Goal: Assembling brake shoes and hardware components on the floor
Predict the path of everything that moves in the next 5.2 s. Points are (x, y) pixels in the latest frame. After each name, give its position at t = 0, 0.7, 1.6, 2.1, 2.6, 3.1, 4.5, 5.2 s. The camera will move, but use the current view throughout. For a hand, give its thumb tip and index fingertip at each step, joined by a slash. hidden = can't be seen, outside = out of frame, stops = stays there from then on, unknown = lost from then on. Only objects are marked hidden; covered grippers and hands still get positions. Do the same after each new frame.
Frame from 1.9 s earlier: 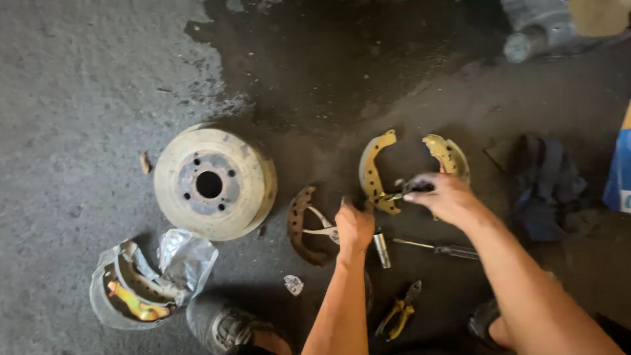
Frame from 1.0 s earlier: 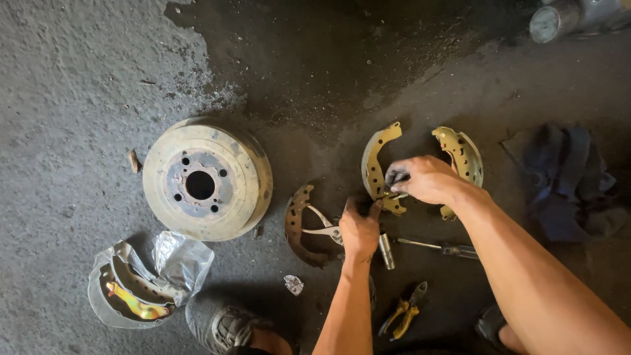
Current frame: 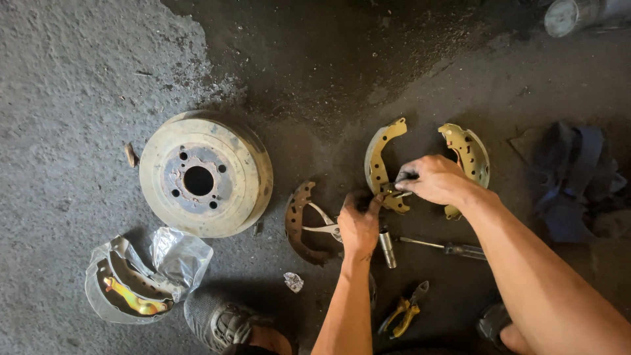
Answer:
new yellow brake shoe: (375, 166) (374, 167) (369, 165) (367, 164) (367, 167) (374, 184) outside outside
old rusty brake shoe: (293, 223) (293, 223) (293, 223) (293, 223) (293, 223) (293, 223) (316, 203) (352, 194)
silver adjuster strut with spring: (406, 193) (407, 195) (403, 191) (406, 191) (409, 191) (430, 185) (419, 192) (419, 192)
small gray adjuster lever: hidden hidden hidden hidden hidden hidden (359, 212) (332, 261)
left hand: (382, 194)/(370, 199) (376, 189)/(365, 189) (374, 188)/(365, 187) (374, 188)/(366, 187) (374, 187)/(365, 186) (376, 198)/(376, 191) (325, 204)/(320, 182) (317, 183)/(337, 195)
right hand: (409, 186)/(405, 177) (398, 184)/(399, 183) (404, 190)/(401, 185) (418, 181)/(412, 170) (422, 187)/(420, 185) (414, 201)/(413, 191) (370, 233)/(368, 219) (349, 275)/(343, 274)

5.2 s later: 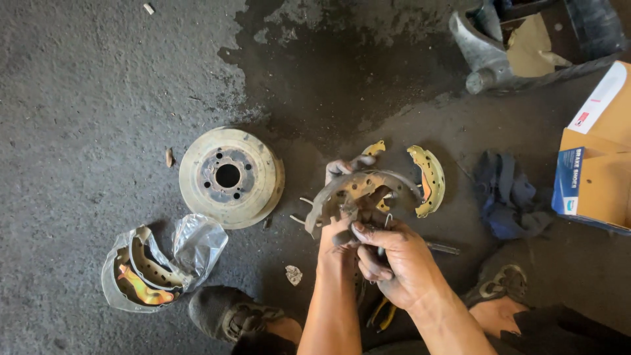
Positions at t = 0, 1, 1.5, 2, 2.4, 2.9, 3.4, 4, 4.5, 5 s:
new yellow brake shoe: (373, 151) (373, 151) (373, 151) (373, 151) (373, 151) (373, 151) (373, 151) (373, 151) (378, 169) (399, 198)
old rusty brake shoe: (355, 184) (345, 174) (354, 176) (347, 178) (348, 185) (340, 194) (307, 244) (293, 214) stops
silver adjuster strut with spring: (399, 196) (399, 196) (399, 196) (399, 196) (399, 196) (399, 196) (399, 196) (399, 196) (399, 196) (395, 180)
small gray adjuster lever: (347, 222) (348, 241) (347, 222) (343, 232) (359, 225) (351, 229) (396, 217) (398, 192) (452, 201) (428, 193)
left hand: (327, 180)/(340, 192) (360, 210)/(341, 174) (366, 232)/(362, 165) (354, 219)/(362, 169) (362, 194)/(365, 177) (339, 219)/(344, 188) (297, 264)/(298, 255) (347, 197)/(337, 198) (361, 186)/(346, 186) (371, 207)/(351, 195)
right hand: (360, 231)/(355, 230) (361, 233)/(353, 239) (356, 231)/(354, 241) (352, 230)/(344, 228) (371, 227)/(361, 229) (362, 234)/(360, 234) (404, 223)/(399, 224) (411, 196)/(408, 196) (452, 204)/(449, 202) (443, 195)/(442, 192)

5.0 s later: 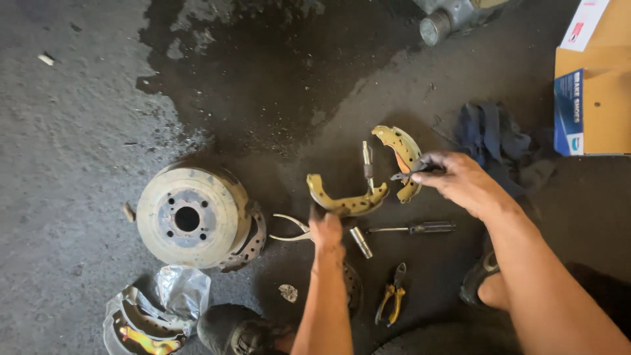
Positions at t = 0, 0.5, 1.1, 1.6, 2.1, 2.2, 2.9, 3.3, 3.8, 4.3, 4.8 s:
new yellow brake shoe: (345, 206) (368, 219) (370, 243) (371, 223) (424, 211) (421, 211) (401, 209) (392, 228) (387, 244) (380, 245) (382, 265)
silver adjuster strut with spring: (368, 168) (355, 150) (336, 157) (343, 153) (401, 153) (395, 155) (354, 147) (325, 170) (316, 179) (311, 183) (305, 214)
small gray adjuster lever: (402, 177) (386, 184) (373, 194) (333, 201) (334, 196) (337, 199) (360, 181) (348, 196) (344, 223) (333, 219) (279, 224)
left hand: (343, 205)/(325, 195) (369, 219)/(356, 210) (377, 233)/(370, 221) (384, 236)/(373, 220) (336, 198)/(325, 186) (342, 201)/(327, 185) (378, 188)/(364, 193) (381, 207)/(360, 206) (360, 243)/(362, 234) (349, 235)/(354, 226) (336, 243)/(335, 230)
right hand: (417, 178)/(416, 174) (395, 185)/(382, 175) (387, 199)/(364, 170) (394, 198)/(395, 189) (430, 176)/(442, 175) (430, 177)/(439, 174) (406, 172)/(412, 165) (387, 184)/(392, 172) (401, 204)/(389, 196) (391, 212)/(379, 195) (385, 215)/(375, 216)

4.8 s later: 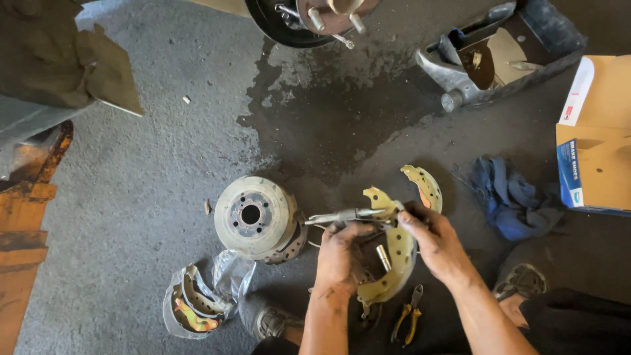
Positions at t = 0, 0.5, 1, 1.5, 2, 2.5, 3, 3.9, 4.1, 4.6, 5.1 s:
new yellow brake shoe: (400, 251) (411, 247) (425, 243) (436, 237) (432, 242) (436, 244) (431, 245) (420, 220) (425, 234) (435, 252) (440, 261)
silver adjuster strut with spring: (345, 215) (353, 214) (368, 223) (374, 219) (381, 225) (372, 235) (379, 223) (397, 218) (400, 223) (399, 233) (387, 245)
small gray adjuster lever: (327, 214) (295, 220) hidden hidden hidden hidden hidden hidden hidden hidden hidden
left hand: (367, 226)/(366, 219) (307, 224)/(311, 213) (381, 238)/(373, 234) (382, 221)/(377, 244) (382, 224)/(382, 233) (368, 224)/(362, 247) (385, 227)/(386, 236) (398, 230)/(406, 234) (402, 232)/(404, 231) (401, 243)/(397, 236) (388, 250)/(385, 264)
right hand: (404, 215)/(397, 223) (409, 211)/(405, 213) (403, 198)/(400, 198) (413, 194)/(411, 212) (414, 201)/(412, 213) (416, 199)/(417, 221) (419, 193)/(416, 216) (418, 201)/(432, 210) (416, 204)/(422, 220) (417, 205)/(422, 227) (404, 221)/(415, 240)

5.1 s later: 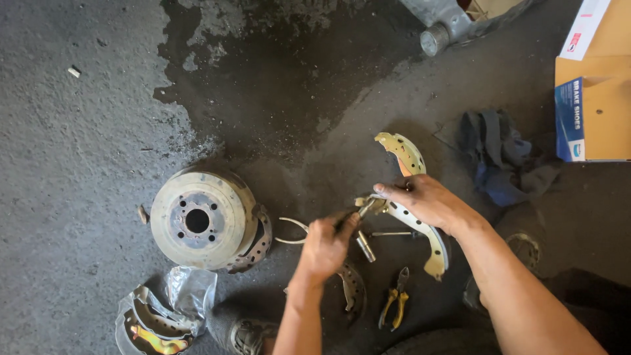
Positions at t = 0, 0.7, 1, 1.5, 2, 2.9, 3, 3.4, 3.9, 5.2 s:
new yellow brake shoe: (419, 224) (437, 221) (434, 219) (425, 214) (420, 208) (410, 216) (409, 216) (407, 219) (416, 225) (402, 233)
silver adjuster strut with spring: (359, 213) (354, 199) (351, 183) (344, 169) (348, 180) (332, 191) (331, 194) (324, 201) (309, 208) (340, 219)
small gray adjuster lever: hidden hidden hidden (376, 200) (374, 197) (367, 189) (363, 185) (365, 188) (362, 204) (360, 210)
left hand: (361, 220)/(358, 234) (340, 205)/(322, 204) (361, 207)/(370, 214) (370, 198)/(370, 193) (376, 207)/(373, 197) (353, 200)/(351, 200) (350, 197)/(348, 196) (346, 206)/(332, 191) (323, 223)/(313, 212) (344, 232)/(328, 214)
right hand: (377, 184)/(390, 198) (401, 177)/(407, 188) (409, 174)/(434, 181) (408, 159)/(410, 176) (400, 159)/(405, 170) (380, 176)/(385, 172) (379, 184)/(384, 175) (381, 186)/(383, 178) (389, 196)/(382, 183) (373, 211)/(366, 202)

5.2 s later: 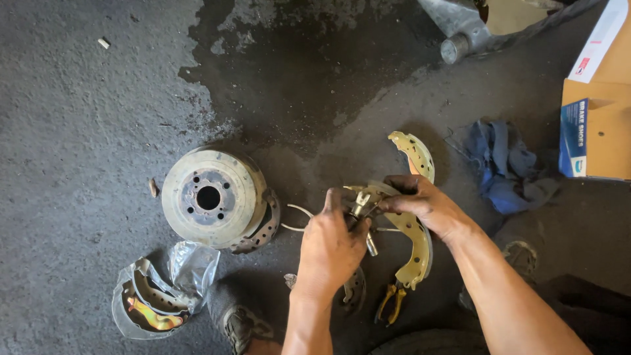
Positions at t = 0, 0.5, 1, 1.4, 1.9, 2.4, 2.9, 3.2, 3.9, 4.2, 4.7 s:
new yellow brake shoe: (414, 229) (413, 229) (410, 234) (404, 236) (402, 232) (400, 232) (397, 233) (397, 233) (383, 241) (386, 242) (392, 238)
silver adjuster strut with spring: (357, 209) (361, 203) (357, 206) (357, 209) (349, 202) (345, 204) (345, 205) (345, 203) (338, 206) (341, 203) (342, 197)
small gray adjuster lever: (375, 204) (375, 203) (371, 206) (368, 207) (367, 201) (361, 199) (358, 199) (358, 197) hidden hidden hidden
left hand: (361, 223)/(345, 204) (361, 220)/(350, 196) (356, 219)/(345, 205) (354, 224)/(351, 195) (361, 219)/(356, 198) (350, 216)/(353, 206) (350, 220)/(354, 205) (353, 214)/(352, 204) (348, 221)/(350, 216) (352, 220)/(348, 222) (355, 219)/(352, 194)
right hand: (388, 205)/(380, 197) (390, 208)/(379, 202) (391, 211)/(379, 197) (384, 213)/(373, 209) (388, 207)/(378, 194) (378, 201)/(366, 201) (376, 205)/(370, 197) (378, 213)/(359, 202) (348, 201)/(353, 196) (373, 204)/(363, 201) (375, 201)/(361, 198)

